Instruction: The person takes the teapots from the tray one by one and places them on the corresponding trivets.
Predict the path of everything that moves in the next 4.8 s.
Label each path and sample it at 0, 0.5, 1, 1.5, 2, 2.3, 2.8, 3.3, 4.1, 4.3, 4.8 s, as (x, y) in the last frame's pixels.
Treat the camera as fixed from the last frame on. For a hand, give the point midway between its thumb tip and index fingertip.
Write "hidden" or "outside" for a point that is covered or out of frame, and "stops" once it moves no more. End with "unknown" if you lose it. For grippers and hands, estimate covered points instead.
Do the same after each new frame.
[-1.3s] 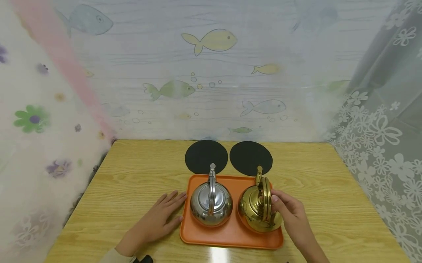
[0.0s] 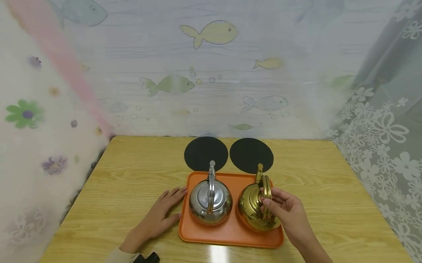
gold teapot: (259, 205) (259, 205) (259, 206) (259, 206) (258, 205) (258, 204) (261, 201) (260, 192) (255, 182) (255, 180) (251, 173)
right hand: (261, 196) (260, 196) (261, 197) (261, 196) (261, 195) (262, 194) (266, 191) (265, 183) (258, 175) (257, 172) (254, 167)

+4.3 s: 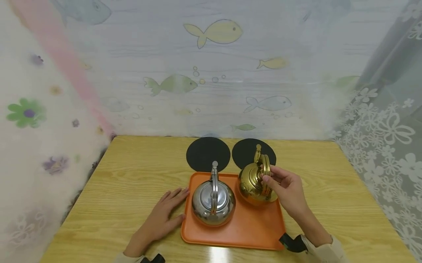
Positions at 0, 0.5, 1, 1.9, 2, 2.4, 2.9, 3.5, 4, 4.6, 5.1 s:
gold teapot: (258, 181) (254, 174) (253, 169) (253, 167) (254, 167) (256, 164) (254, 158) (256, 153) stops
right hand: (261, 173) (257, 168) (256, 163) (255, 156) (256, 155) (257, 151) (259, 145) (260, 138) (259, 133) stops

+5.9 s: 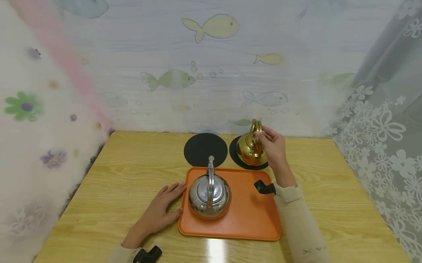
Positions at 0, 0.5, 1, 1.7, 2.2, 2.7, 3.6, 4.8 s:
right hand: (256, 128) (265, 126) (255, 144) (225, 171) (209, 180) (202, 180) stops

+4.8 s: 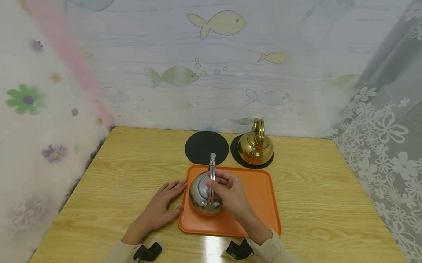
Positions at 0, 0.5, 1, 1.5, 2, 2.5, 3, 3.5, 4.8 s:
silver teapot: (209, 192) (209, 193) (209, 192) (207, 189) (207, 182) (209, 174) (208, 169) (208, 163) (207, 156)
right hand: (205, 178) (206, 178) (205, 178) (207, 174) (206, 168) (206, 161) (207, 157) (205, 152) (204, 139)

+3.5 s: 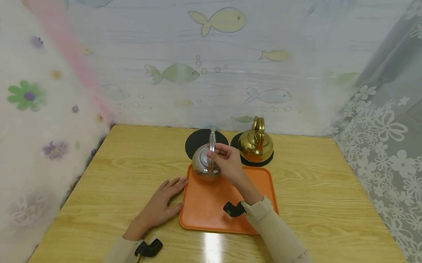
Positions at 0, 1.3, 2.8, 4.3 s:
silver teapot: (208, 161) (207, 153) (205, 143) (206, 143)
right hand: (206, 150) (204, 137) (201, 126) (202, 124)

